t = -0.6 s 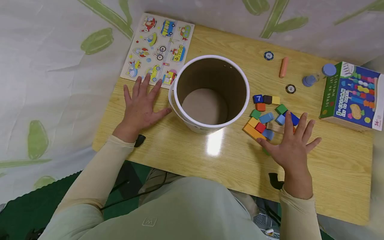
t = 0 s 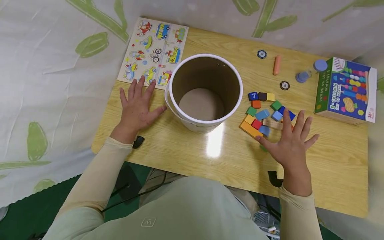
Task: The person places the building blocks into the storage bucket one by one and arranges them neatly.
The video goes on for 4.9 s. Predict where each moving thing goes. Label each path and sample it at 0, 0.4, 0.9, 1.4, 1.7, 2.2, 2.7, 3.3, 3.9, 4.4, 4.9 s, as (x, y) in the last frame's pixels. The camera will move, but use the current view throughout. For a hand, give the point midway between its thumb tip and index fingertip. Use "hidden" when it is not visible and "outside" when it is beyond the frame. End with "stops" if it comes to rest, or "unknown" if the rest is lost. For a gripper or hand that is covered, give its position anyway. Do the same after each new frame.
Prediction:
light green cube block: (263, 147) (263, 147) (263, 147) (263, 147) (263, 147) (269, 141) (259, 107) (184, 101) stops
long orange block: (251, 130) (251, 130) (251, 130) (251, 130) (251, 130) (251, 130) (251, 130) (251, 130) (251, 130) (251, 126) (264, 118)
left hand: (155, 94) (157, 81) (173, 79) (173, 79) (173, 79) (174, 78) (171, 77) stops
right hand: (266, 125) (266, 113) (260, 120) (268, 138) (268, 143) (264, 139) (257, 111) (262, 116) (252, 132) (250, 129) (267, 119)

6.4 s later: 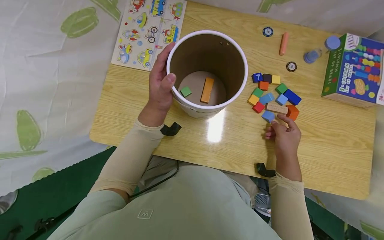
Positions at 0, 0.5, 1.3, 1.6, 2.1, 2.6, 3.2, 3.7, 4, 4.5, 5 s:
light blue wedge block: (268, 116) (268, 116) (224, 88) hidden hidden hidden hidden hidden hidden hidden hidden
orange-red triangular block: (293, 112) (293, 112) (293, 112) (293, 112) (293, 112) (294, 107) (244, 75) (189, 97) stops
red cube block: (259, 107) (259, 107) (259, 107) (259, 107) (259, 107) (259, 107) (259, 107) (259, 107) (259, 107) (258, 107) (265, 85)
right hand: (269, 117) (261, 115) (247, 86) (283, 98) (293, 116) (287, 110) (250, 82) (272, 97) (259, 108) (252, 108) (259, 88)

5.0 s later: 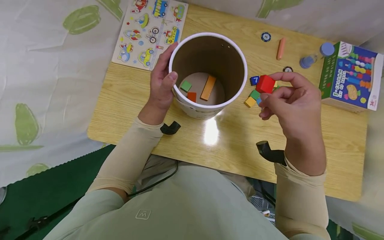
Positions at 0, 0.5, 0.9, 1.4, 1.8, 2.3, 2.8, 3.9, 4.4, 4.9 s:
red cube block: (265, 84) (204, 81) stops
yellow cube block: (250, 102) (250, 102) (250, 102) (249, 102) (259, 92) (196, 86) stops
long natural wood block: (274, 109) (274, 109) (274, 109) (274, 109) (274, 109) (274, 109) (274, 109) (287, 85) (190, 82) (190, 82)
right hand: (258, 89) (260, 90) (253, 101) (243, 104) (252, 95) (256, 81) (283, 104) (291, 87) (261, 77) (264, 97)

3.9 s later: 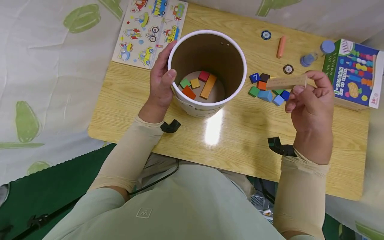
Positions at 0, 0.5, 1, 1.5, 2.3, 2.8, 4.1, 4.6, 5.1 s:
long natural wood block: (286, 82) (190, 76) stops
sky blue rectangular block: (265, 96) (265, 96) (265, 96) (264, 95) (214, 85) (212, 100) stops
light blue cube block: (278, 101) (278, 101) (278, 101) (278, 101) (278, 101) (278, 101) (272, 86) (219, 81) (186, 79)
right hand: (290, 84) (259, 74) (264, 95) (258, 97) (247, 67) (284, 97) (264, 88) (244, 71) (267, 89)

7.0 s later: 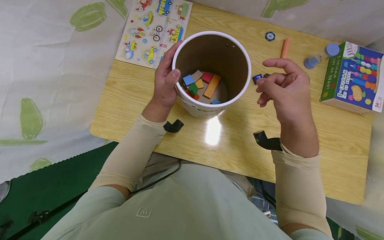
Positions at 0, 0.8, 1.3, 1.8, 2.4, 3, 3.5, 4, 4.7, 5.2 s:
dark blue rectangular block: hidden (292, 97) (283, 99) (272, 100) (267, 70) (203, 97) stops
green cube block: (280, 90) (280, 90) (280, 90) (280, 90) (280, 90) (280, 90) (280, 90) (277, 87) (271, 73) (220, 89)
right hand: (257, 74) (287, 100) (282, 103) (268, 105) (267, 81) (271, 81) (270, 90) (267, 88) (262, 75) (253, 75)

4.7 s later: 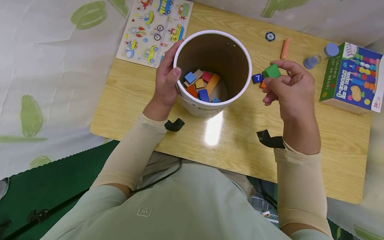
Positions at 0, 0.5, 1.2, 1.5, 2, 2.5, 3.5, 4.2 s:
green cube block: (271, 72) (221, 87) stops
orange cube block: (263, 85) (263, 85) (263, 85) (265, 84) (261, 87) (255, 70) (213, 75) (213, 75)
right hand: (262, 74) (254, 73) (269, 86) (260, 87) (256, 88) (253, 75) (274, 79) (265, 84)

